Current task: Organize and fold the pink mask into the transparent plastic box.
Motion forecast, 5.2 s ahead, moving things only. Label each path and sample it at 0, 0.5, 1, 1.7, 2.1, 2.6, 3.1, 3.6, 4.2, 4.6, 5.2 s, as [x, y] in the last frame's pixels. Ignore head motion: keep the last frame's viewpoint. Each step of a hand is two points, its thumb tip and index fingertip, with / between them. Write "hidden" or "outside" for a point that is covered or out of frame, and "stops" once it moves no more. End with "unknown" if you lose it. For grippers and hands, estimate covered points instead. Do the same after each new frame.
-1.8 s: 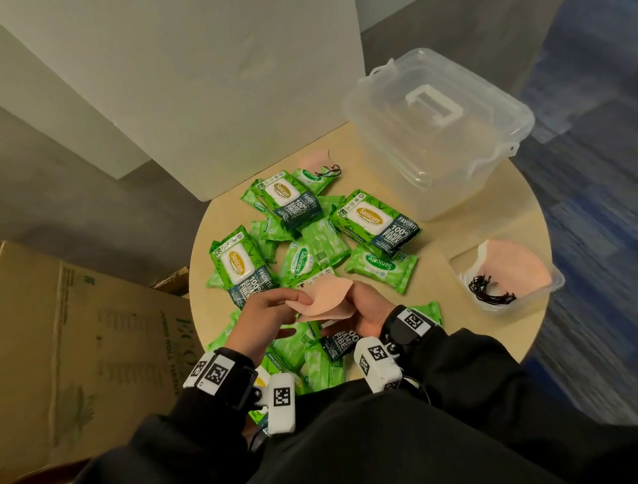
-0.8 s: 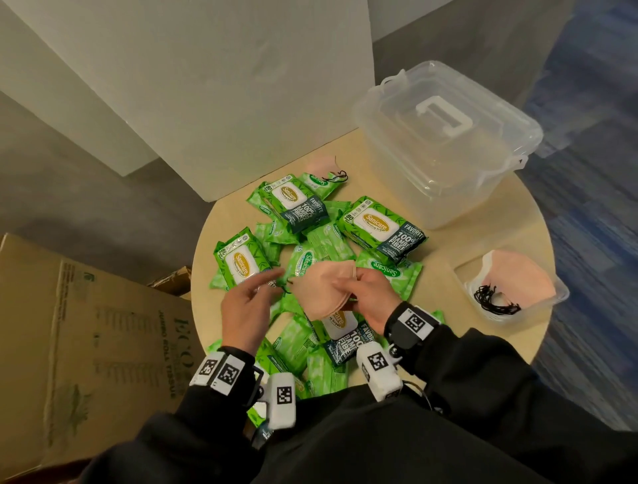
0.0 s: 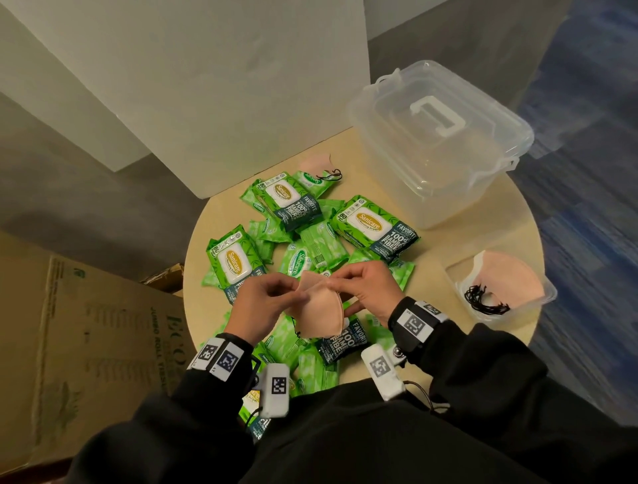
pink face mask: [318, 306] [316, 308] [318, 311] [449, 279] [521, 273] [522, 276] [523, 281] [496, 287] [512, 287] stops
pink face mask: [316, 165] [316, 165] [316, 165] [316, 165] [316, 165] [316, 165] [316, 165] [316, 165] [316, 165] [316, 165] [314, 178]
left hand: [308, 295]/[300, 292] [306, 296]/[299, 297] [307, 297]/[299, 297] [397, 300]/[393, 286] [482, 293]/[481, 289] [483, 297]/[484, 294] [497, 294]/[484, 287] [479, 307]/[480, 301] [343, 242]/[340, 235] [301, 231]/[285, 194] [302, 250]/[289, 207]
right hand: [328, 282]/[330, 283] [327, 283]/[328, 285] [332, 293]/[333, 290] [471, 264]/[469, 258] [518, 255]/[518, 254] [525, 253]/[521, 259] [510, 272]/[505, 254] [503, 296]/[484, 274] [385, 238]/[384, 230] [321, 195]/[319, 181] [322, 181]/[320, 182]

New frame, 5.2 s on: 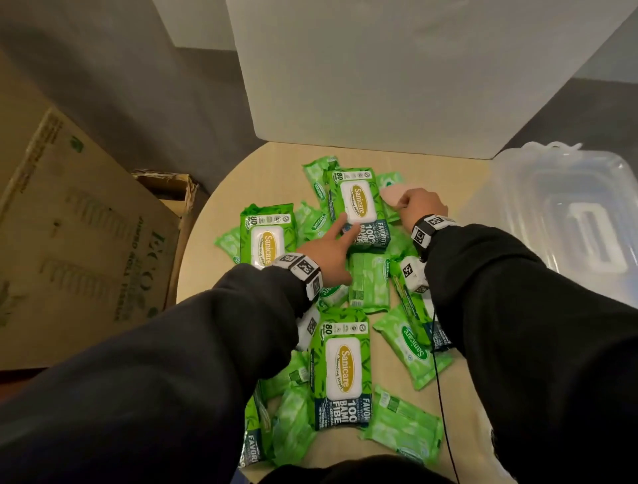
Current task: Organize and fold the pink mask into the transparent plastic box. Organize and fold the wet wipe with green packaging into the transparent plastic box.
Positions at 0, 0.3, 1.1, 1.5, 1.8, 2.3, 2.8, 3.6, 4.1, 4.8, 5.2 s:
pink face mask: [395, 195] [401, 228] [397, 361] [453, 376] [508, 417] [551, 443] [543, 441] [520, 428] [515, 426] [521, 429] [499, 401]
small clear tray of masks: [511, 430] [511, 430] [511, 430] [511, 430] [511, 430] [511, 430] [511, 430] [511, 430] [511, 430] [509, 423] [484, 391]
left hand: [349, 280]/[359, 222] [373, 253]/[360, 214] [393, 362]/[401, 349] [425, 402]/[422, 393] [471, 427]/[467, 421] [518, 456]/[523, 457] [517, 454]/[515, 451] [525, 467]/[499, 444] [510, 458]/[490, 437] [482, 426]/[480, 400] [445, 398]/[450, 373]
right hand: [405, 207]/[400, 205] [421, 233]/[415, 226] [407, 359]/[415, 314] [477, 397]/[470, 378] [545, 425]/[545, 433] [579, 449]/[585, 450] [574, 442]/[580, 447] [533, 462]/[539, 441] [526, 472]/[537, 427] [570, 435]/[568, 434] [569, 414]/[561, 403]

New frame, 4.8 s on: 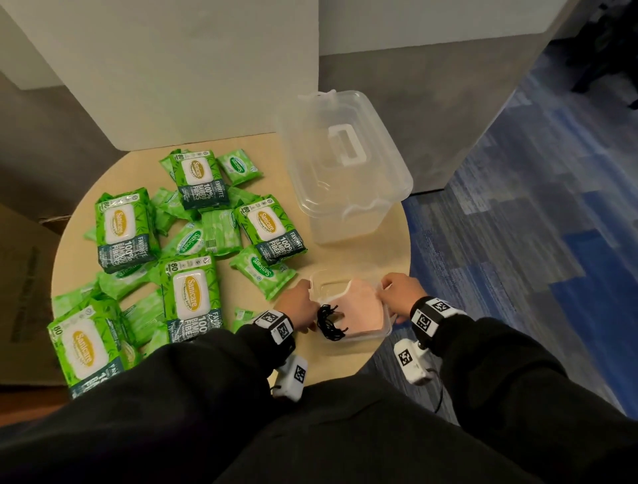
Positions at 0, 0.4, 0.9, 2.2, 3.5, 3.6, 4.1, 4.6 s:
pink face mask: [358, 307] [315, 280] [245, 201] [294, 156] stops
small clear tray of masks: [350, 306] [304, 276] [231, 199] [284, 159] stops
large transparent plastic box: [343, 173] [343, 173] [347, 163] [375, 198] [370, 229] [369, 229] [366, 238] [354, 231]
transparent lid with handle: [345, 150] [345, 150] [349, 147] [379, 183] [376, 212] [375, 212] [373, 222] [358, 214]
left hand: [314, 306]/[316, 291] [259, 281]/[264, 265] [188, 207]/[195, 197] [283, 140]/[276, 127] [296, 172]/[292, 195] [287, 175]/[282, 197] [313, 215]/[292, 213] [295, 183]/[280, 196]
right hand: [381, 293]/[382, 294] [339, 260]/[339, 258] [310, 217]/[315, 173] [347, 269]/[344, 215] [469, 242]/[457, 245] [467, 247]/[454, 247] [436, 289]/[429, 294] [432, 227]/[423, 233]

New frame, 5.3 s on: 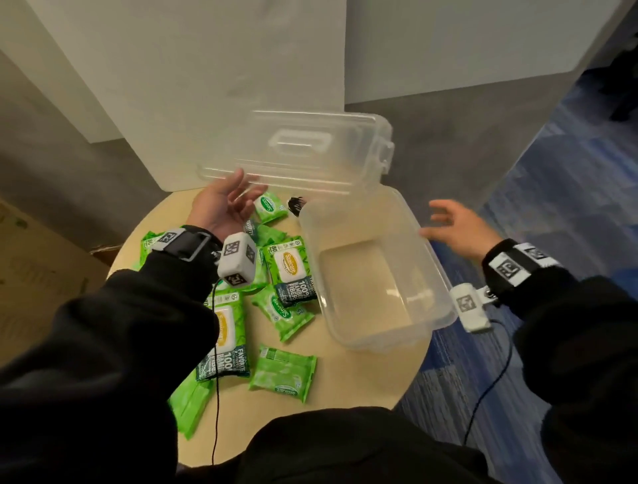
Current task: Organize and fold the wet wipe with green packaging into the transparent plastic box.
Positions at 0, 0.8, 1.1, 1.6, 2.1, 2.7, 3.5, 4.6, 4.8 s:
large transparent plastic box: [375, 269] [386, 290] [386, 292] [386, 293] [381, 292] [382, 291] [374, 296] stops
transparent lid with handle: [299, 152] [306, 191] [308, 194] stops
large green wet wipe pack: [232, 217] [232, 217] [232, 217] [232, 217] [232, 216] [201, 194] [356, 227] [352, 241] [353, 252]
left hand: [243, 174]/[248, 181] [292, 201]/[289, 205] [301, 220]/[304, 222] [243, 213]/[239, 219] [237, 227]/[223, 238] [195, 192]/[187, 198] [327, 243]/[323, 220] [326, 303]/[311, 293] [330, 303]/[314, 293]
right hand: [417, 230]/[424, 207] [444, 274]/[430, 261] [440, 273]/[429, 259] [437, 277]/[426, 261] [433, 276]/[424, 260] [428, 274]/[425, 260] [369, 245]/[371, 233] [362, 249]/[348, 225] [359, 257]/[345, 241]

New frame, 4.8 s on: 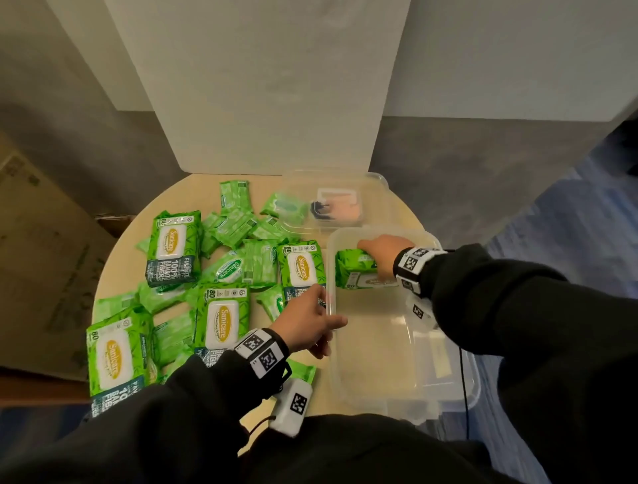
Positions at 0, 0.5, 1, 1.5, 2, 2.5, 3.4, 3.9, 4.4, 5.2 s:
large green wet wipe pack: [222, 324] [222, 324] [222, 324] [222, 324] [220, 330] [226, 297] [380, 275] [378, 296] [373, 295] [372, 297]
left hand: [345, 319]/[329, 305] [347, 318]/[329, 306] [344, 320]/[329, 307] [303, 292]/[291, 294] [209, 320]/[191, 314] [225, 325]/[216, 287] [336, 264]/[324, 218] [342, 318]/[336, 270] [342, 322]/[326, 265] [335, 308]/[321, 272]
right hand: [377, 274]/[365, 255] [365, 302]/[371, 292] [369, 301]/[361, 291] [344, 265]/[346, 272] [227, 323]/[238, 324] [226, 322]/[224, 321] [369, 295]/[381, 260] [379, 318]/[385, 280] [365, 313]/[375, 272] [358, 291]/[361, 257]

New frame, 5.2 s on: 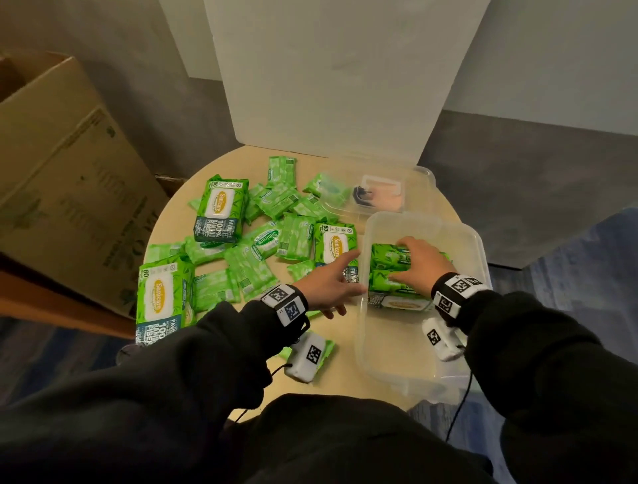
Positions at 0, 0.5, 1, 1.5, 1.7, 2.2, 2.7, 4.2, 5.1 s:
large green wet wipe pack: [401, 288] [418, 285] stops
large green wet wipe pack: [161, 300] [161, 300] [173, 298] [214, 260] [232, 279] [223, 279] [312, 227] [421, 304] [402, 318]
left hand: [365, 287]/[356, 251] [168, 249]/[149, 244] [176, 285]/[170, 296] [210, 274]/[215, 239] [233, 293]/[234, 268] [213, 288]/[225, 267] [294, 231]/[296, 191] [411, 320]/[410, 285] [400, 305]/[405, 303]
right hand: [389, 277]/[397, 245] [287, 239]/[287, 234] [175, 289]/[193, 296] [227, 242]/[260, 209] [235, 279]/[254, 243] [228, 298]/[239, 272] [317, 245]/[338, 216] [434, 325]/[436, 283] [389, 344]/[395, 329]

